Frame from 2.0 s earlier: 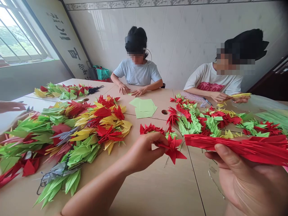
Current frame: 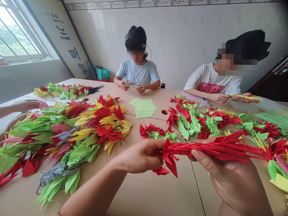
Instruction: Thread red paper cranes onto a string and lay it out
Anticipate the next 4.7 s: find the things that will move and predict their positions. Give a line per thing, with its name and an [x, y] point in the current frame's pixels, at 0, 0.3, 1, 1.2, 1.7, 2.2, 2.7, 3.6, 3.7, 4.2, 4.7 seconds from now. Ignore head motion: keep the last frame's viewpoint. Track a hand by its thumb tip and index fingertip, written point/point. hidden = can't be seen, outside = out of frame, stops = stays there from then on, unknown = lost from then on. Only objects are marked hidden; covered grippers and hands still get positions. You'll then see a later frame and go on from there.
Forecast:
string of red paper cranes: [212, 149] [210, 149] [213, 149] [213, 148] [204, 152] [205, 162] [172, 170] [154, 182] [154, 180] [157, 185] [158, 187]
left hand: [168, 167]/[182, 155] [170, 159]/[177, 136] [170, 157]/[180, 142] [171, 155]/[184, 150] [171, 152]/[177, 152] [179, 157]/[174, 165] [160, 173]/[162, 165] [152, 167]/[155, 169] [151, 166]/[154, 166] [152, 167]/[154, 167] [155, 172]/[158, 172]
right hand: [193, 151]/[196, 146] [192, 148]/[194, 147] [195, 153]/[196, 146] [196, 149]/[197, 145] [192, 152]/[190, 152] [181, 159]/[189, 156] [161, 174]/[163, 178] [150, 190]/[147, 172] [152, 186]/[147, 169] [154, 184]/[147, 175] [161, 170]/[152, 192]

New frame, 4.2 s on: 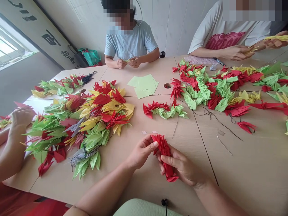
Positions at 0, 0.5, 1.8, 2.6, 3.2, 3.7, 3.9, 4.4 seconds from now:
string of red paper cranes: [165, 155] [166, 156] [190, 144] [185, 147] [188, 146] [190, 145] [190, 145] [193, 146]
left hand: [158, 142]/[161, 141] [162, 145]/[165, 144] [158, 153]/[165, 150] [171, 158]/[171, 157] [166, 151]/[166, 150] [169, 151]/[165, 154] [167, 151]/[164, 152] [167, 156]/[171, 152]
right hand: [162, 155]/[155, 148] [168, 143]/[162, 160] [191, 131]/[185, 132] [188, 129]/[181, 134] [188, 130]/[184, 133] [191, 129]/[186, 132] [192, 128]/[186, 132] [193, 131]/[188, 132]

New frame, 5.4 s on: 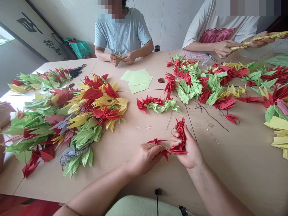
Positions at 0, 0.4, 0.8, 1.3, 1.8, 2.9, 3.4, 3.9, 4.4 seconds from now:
string of red paper cranes: [180, 139] [174, 143] [172, 140] [170, 141] [167, 138] [164, 137] [162, 137] [161, 139] [160, 139]
left hand: [163, 153]/[166, 150] [167, 158]/[166, 151] [165, 154]/[161, 155] [165, 155]/[158, 158] [165, 151]/[162, 150] [163, 148]/[152, 151] [162, 148]/[151, 151] [161, 147]/[160, 144] [158, 143]/[157, 150]
right hand: [184, 125]/[176, 127] [181, 126]/[171, 130] [185, 128]/[175, 128] [179, 132]/[168, 131] [172, 130]/[167, 131] [170, 134]/[167, 132] [165, 136]/[165, 133] [162, 140]/[160, 139] [165, 138]/[159, 139]

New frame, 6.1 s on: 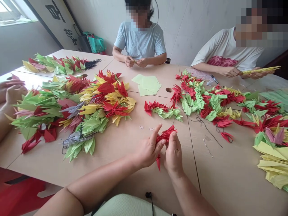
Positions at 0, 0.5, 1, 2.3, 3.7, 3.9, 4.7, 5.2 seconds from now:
string of red paper cranes: [166, 136] [174, 137] [175, 137] [172, 141] [183, 145] stops
left hand: [164, 140]/[161, 125] [178, 152]/[170, 125] [167, 133]/[164, 121] [164, 151]/[165, 149] [167, 155]/[165, 150] [168, 152]/[164, 147] [169, 149]/[161, 142] [169, 157]/[169, 141]
right hand: [173, 133]/[162, 135] [182, 132]/[173, 140] [187, 131]/[176, 137] [189, 130]/[173, 134] [203, 128]/[190, 133] [199, 128]/[188, 133] [205, 131]/[190, 137] [203, 131]/[189, 137]

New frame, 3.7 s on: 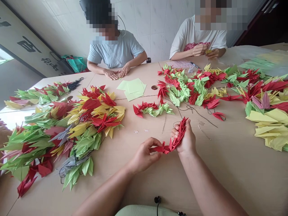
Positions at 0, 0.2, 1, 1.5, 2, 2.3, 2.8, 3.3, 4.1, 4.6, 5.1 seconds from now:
string of red paper cranes: [176, 139] [176, 140] [175, 139] [175, 139] [173, 139] [173, 139] [173, 137] [171, 138] [169, 138] [169, 139] [167, 137]
left hand: [164, 153]/[161, 149] [163, 151]/[159, 146] [163, 147]/[156, 142] [167, 155]/[164, 138] [163, 157]/[165, 140] [164, 153]/[165, 139] [162, 152]/[163, 137] [163, 149]/[165, 141] [165, 149]/[164, 140] [167, 150]/[164, 139] [163, 147]/[162, 136]
right hand: [190, 116]/[180, 125] [187, 117]/[178, 126] [192, 119]/[181, 129] [191, 119]/[180, 129] [188, 121]/[177, 129] [187, 121]/[177, 130] [188, 121]/[178, 128] [183, 121]/[175, 128] [184, 119]/[175, 127] [182, 120]/[173, 128] [180, 121]/[170, 128]

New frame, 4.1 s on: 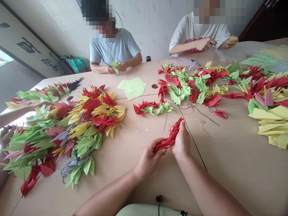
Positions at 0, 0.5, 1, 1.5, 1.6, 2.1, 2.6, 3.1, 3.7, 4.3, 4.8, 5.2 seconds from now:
left hand: [167, 148]/[165, 139] [168, 149]/[165, 138] [164, 147]/[163, 135] [166, 152]/[163, 133] [165, 151]/[163, 134] [167, 156]/[164, 134] [165, 151]/[163, 136] [169, 152]/[171, 140] [160, 142]/[170, 143] [157, 139]/[166, 142] [161, 141]/[166, 144] [159, 142]/[165, 142]
right hand: [185, 118]/[176, 126] [183, 118]/[173, 127] [181, 119]/[171, 127] [180, 121]/[171, 131] [180, 121]/[172, 130] [181, 120]/[175, 128] [186, 119]/[176, 128] [183, 118]/[173, 128] [183, 119]/[172, 128] [185, 120]/[173, 129] [183, 122]/[172, 130] [178, 122]/[168, 130]

